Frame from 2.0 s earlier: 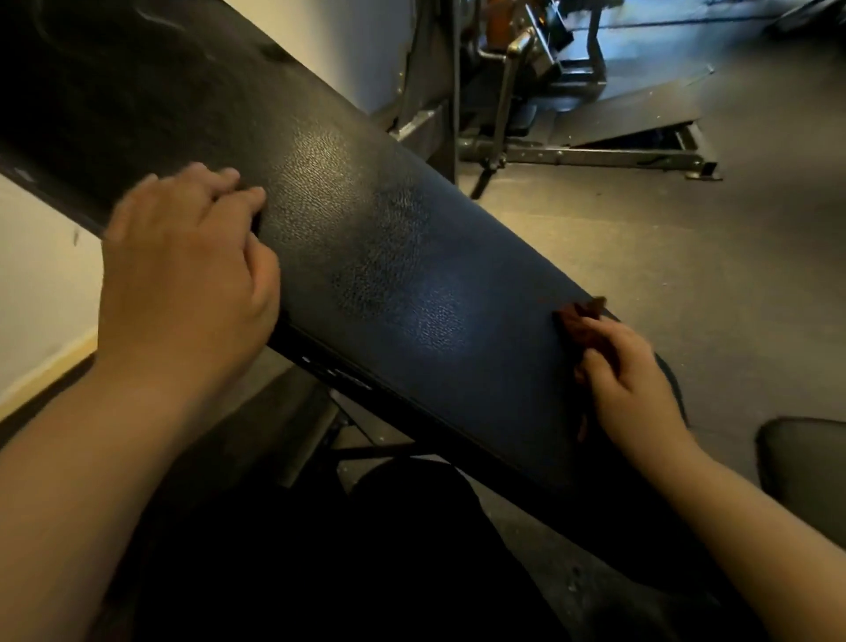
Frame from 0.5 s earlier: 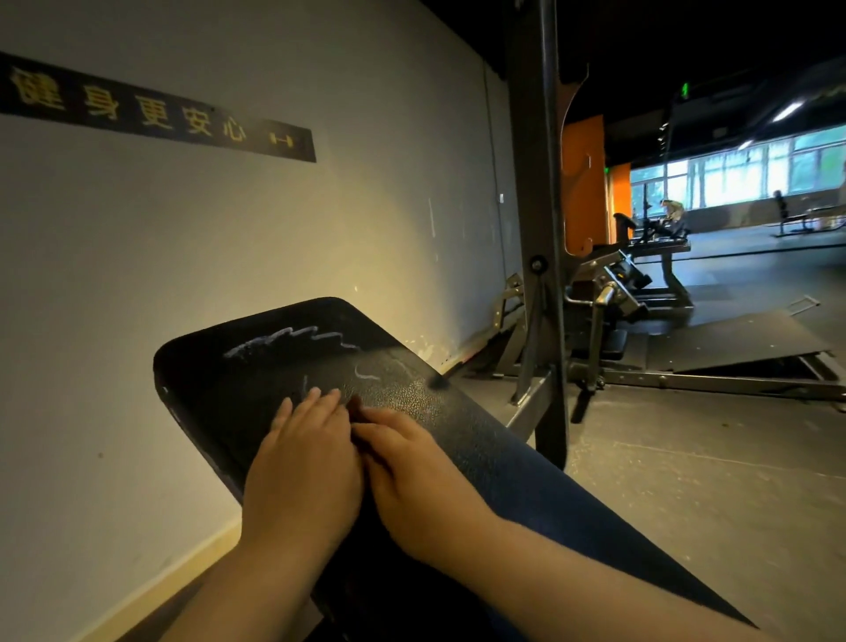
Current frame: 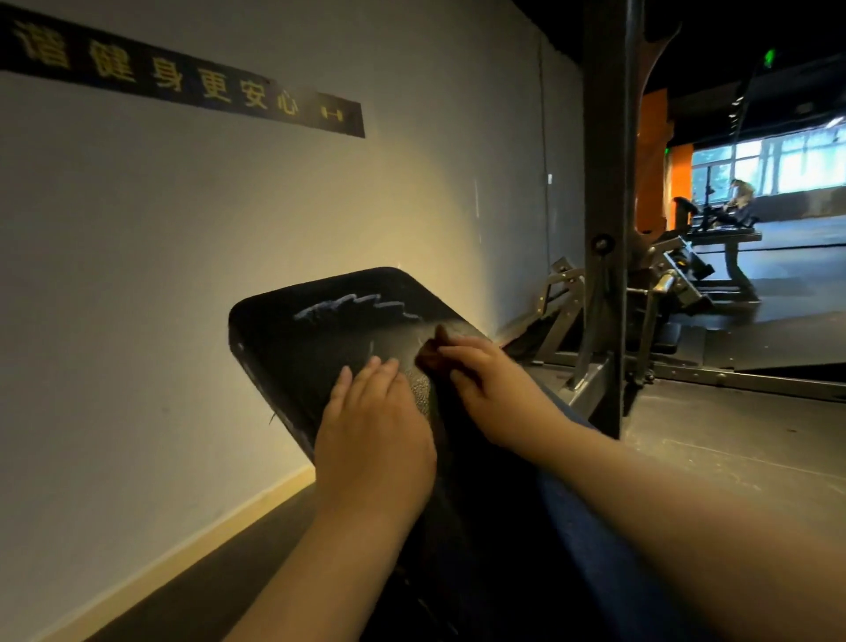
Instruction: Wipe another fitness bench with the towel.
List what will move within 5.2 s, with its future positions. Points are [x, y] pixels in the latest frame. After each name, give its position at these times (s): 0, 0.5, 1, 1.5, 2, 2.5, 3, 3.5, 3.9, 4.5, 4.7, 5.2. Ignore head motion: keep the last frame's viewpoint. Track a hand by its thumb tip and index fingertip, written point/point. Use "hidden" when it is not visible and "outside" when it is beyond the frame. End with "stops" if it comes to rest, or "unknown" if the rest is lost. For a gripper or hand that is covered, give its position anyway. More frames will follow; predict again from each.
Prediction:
dark red towel: [435, 352] [439, 333] [402, 349] [417, 353] [463, 337] [460, 340] [395, 343] [435, 373] [428, 364] [381, 331] [436, 357] [411, 337]
left hand: [411, 385]/[404, 347] [396, 396]/[388, 359] [411, 398]/[403, 385] [408, 421]/[416, 399] [399, 428]/[414, 401] [400, 427]/[408, 401] [405, 401]/[396, 364] [435, 407]/[431, 360] [434, 397]/[437, 380] [371, 344]/[360, 313] [447, 379]/[435, 362] [412, 353]/[409, 351]
right hand: [454, 373]/[437, 345] [449, 343]/[436, 325] [420, 369]/[399, 350] [442, 368]/[420, 346] [476, 351]/[458, 333] [470, 352]/[455, 335] [412, 361]/[389, 355] [455, 370]/[442, 346] [450, 379]/[440, 347] [441, 380]/[437, 345] [447, 381]/[431, 358] [467, 377]/[458, 345]

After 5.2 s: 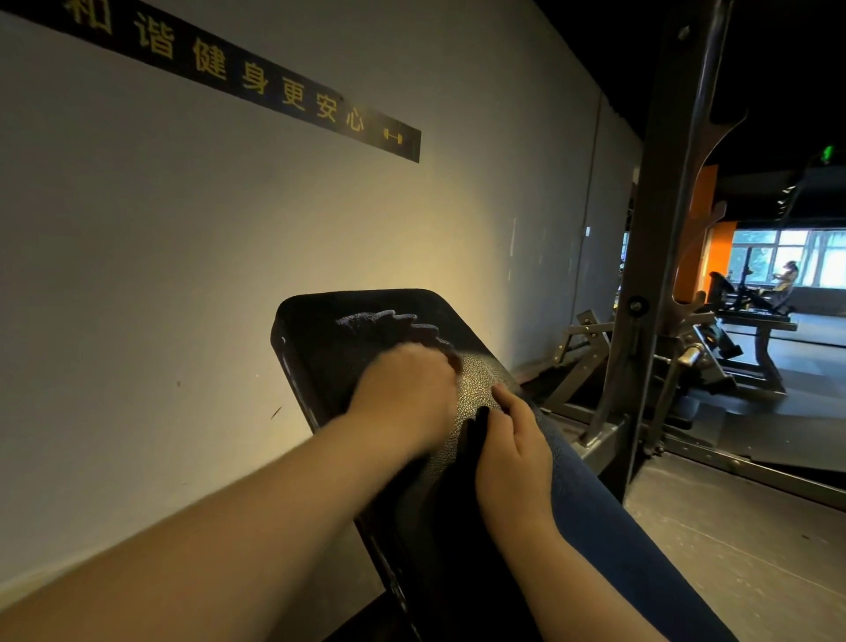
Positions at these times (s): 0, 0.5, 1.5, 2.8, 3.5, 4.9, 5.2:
dark red towel: [447, 360] [454, 399] [403, 346] [448, 391] [425, 379] [451, 363] [465, 349]
left hand: [446, 376]/[441, 373] [451, 414]/[469, 405] [382, 340]/[403, 341] [420, 395]/[445, 383] [384, 359]/[404, 344] [391, 362]/[406, 334] [393, 366]/[406, 338]
right hand: [496, 409]/[492, 377] [483, 409]/[475, 380] [455, 407]/[447, 375] [477, 425]/[468, 386] [411, 399]/[418, 380] [445, 373]/[441, 329] [456, 355]/[456, 329]

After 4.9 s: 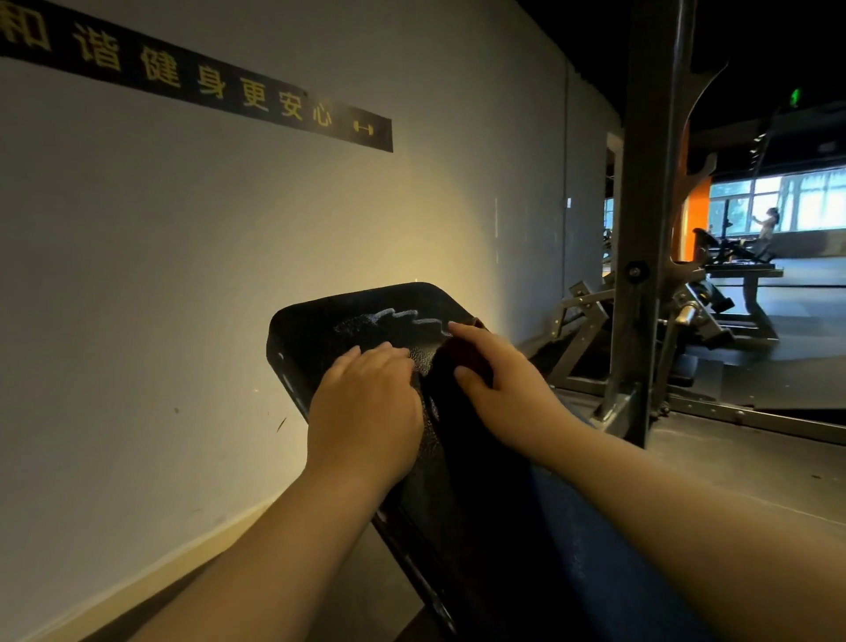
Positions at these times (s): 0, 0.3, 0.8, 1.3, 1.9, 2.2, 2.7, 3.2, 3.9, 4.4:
dark red towel: [463, 357] [474, 340] [423, 337] [420, 330] [457, 323] [452, 318] [463, 321] [450, 327] [473, 320] [458, 323]
left hand: [401, 365]/[412, 333] [403, 369]/[412, 337] [409, 360]/[407, 365] [404, 347]/[407, 341] [405, 355]/[408, 344] [410, 360]/[414, 346] [411, 359]/[413, 348] [410, 359]/[412, 346] [406, 355]/[408, 346] [402, 354]/[404, 346]
right hand: [458, 368]/[447, 323] [466, 348]/[462, 320] [422, 368]/[405, 336] [426, 366]/[403, 335] [466, 340]/[448, 316] [458, 340]/[441, 315] [472, 335]/[453, 311] [455, 350]/[431, 324] [476, 332]/[461, 314] [453, 345]/[433, 322]

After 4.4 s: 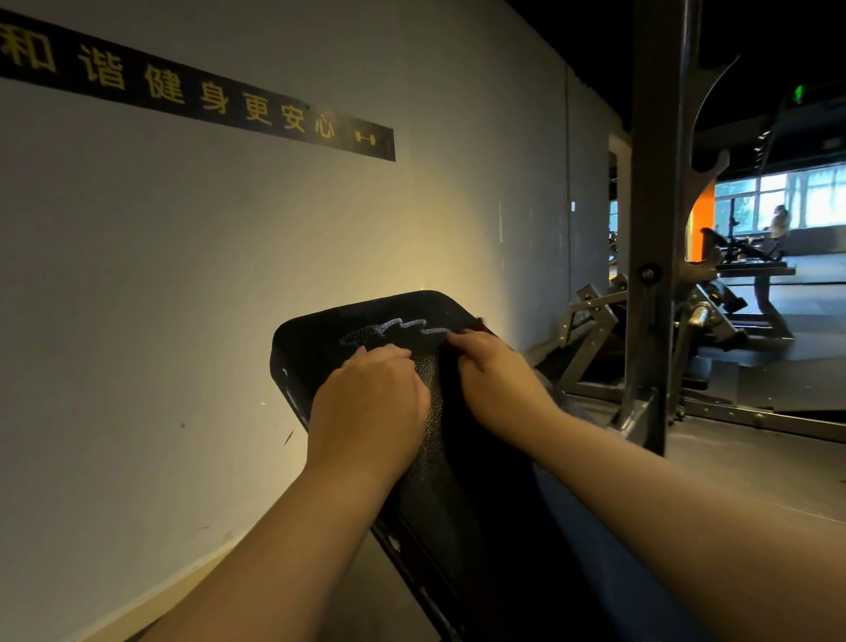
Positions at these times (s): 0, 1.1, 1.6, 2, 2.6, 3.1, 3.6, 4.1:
dark red towel: [469, 332] [493, 336] [521, 370] [479, 396] [378, 328] [391, 320] [405, 327] [434, 334]
left hand: [413, 366]/[414, 358] [408, 363]/[410, 362] [413, 367]/[415, 361] [467, 400]/[457, 343] [345, 334]/[343, 304] [355, 319]/[359, 297] [390, 336]/[389, 306] [420, 348]/[421, 319]
right hand: [465, 355]/[443, 331] [497, 362]/[477, 332] [525, 399]/[505, 362] [502, 350]/[446, 366] [470, 389]/[460, 347] [475, 389]/[475, 352] [451, 355]/[452, 326] [459, 362]/[460, 333]

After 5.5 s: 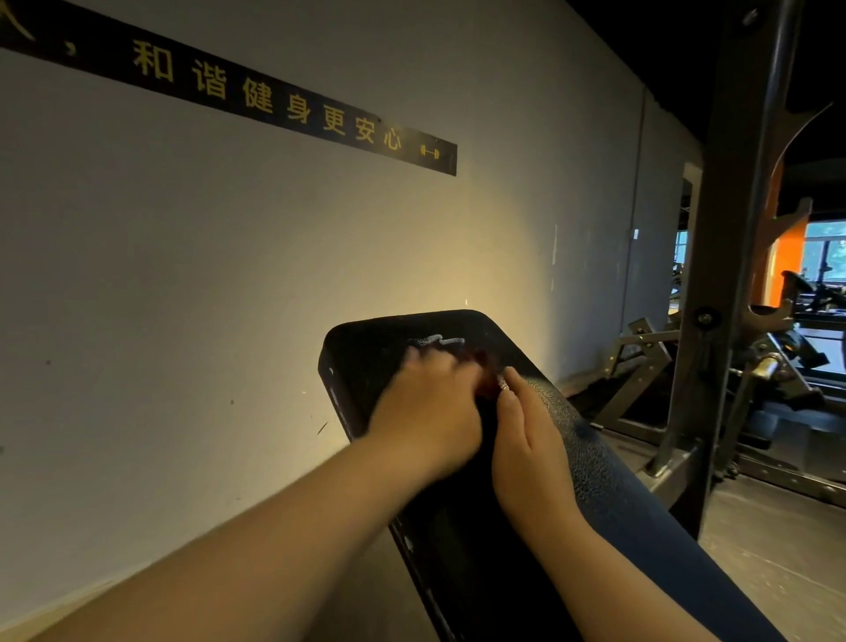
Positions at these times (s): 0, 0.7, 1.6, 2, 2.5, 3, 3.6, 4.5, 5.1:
dark red towel: [478, 372] [460, 396] [465, 428] [461, 394] [503, 368] [506, 358] [463, 369] [454, 398] [500, 393]
left hand: [469, 392]/[476, 360] [436, 380]/[462, 352] [432, 401]/[450, 375] [443, 392]/[444, 352] [459, 381]/[459, 354] [457, 380]/[456, 350] [455, 374]/[455, 345] [441, 377]/[441, 346] [450, 380]/[448, 348]
right hand: [508, 390]/[508, 359] [500, 388]/[479, 378] [465, 443]/[485, 426] [464, 428]/[449, 376] [514, 373]/[499, 352] [519, 367]/[512, 343] [472, 389]/[462, 348] [471, 435]/[451, 381] [524, 402]/[499, 360]

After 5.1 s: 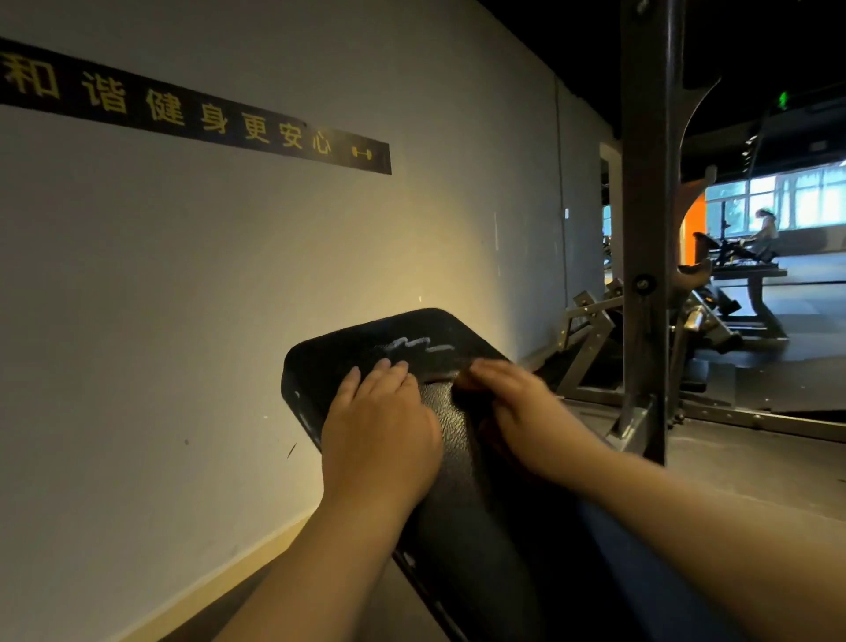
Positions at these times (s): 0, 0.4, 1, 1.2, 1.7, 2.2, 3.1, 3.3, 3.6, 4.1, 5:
dark red towel: [473, 390] [440, 401] [462, 364] [428, 394] [430, 378] [451, 367] [464, 379] [445, 408] [450, 367] [422, 380] [402, 363]
left hand: [423, 387]/[415, 354] [423, 396]/[417, 365] [403, 376]/[392, 339] [401, 368]/[393, 332] [397, 370]/[397, 342] [407, 376]/[417, 355] [409, 366]/[421, 361] [416, 368]/[424, 360] [401, 367]/[408, 355] [374, 369]/[387, 348] [373, 357]/[376, 322]
right hand: [497, 396]/[467, 358] [470, 413]/[437, 374] [475, 361]/[460, 333] [449, 406]/[417, 369] [456, 384]/[423, 355] [468, 371]/[444, 339] [479, 358]/[458, 330] [458, 397]/[424, 365] [462, 358]/[446, 330] [439, 368]/[413, 336] [422, 359]/[408, 323]

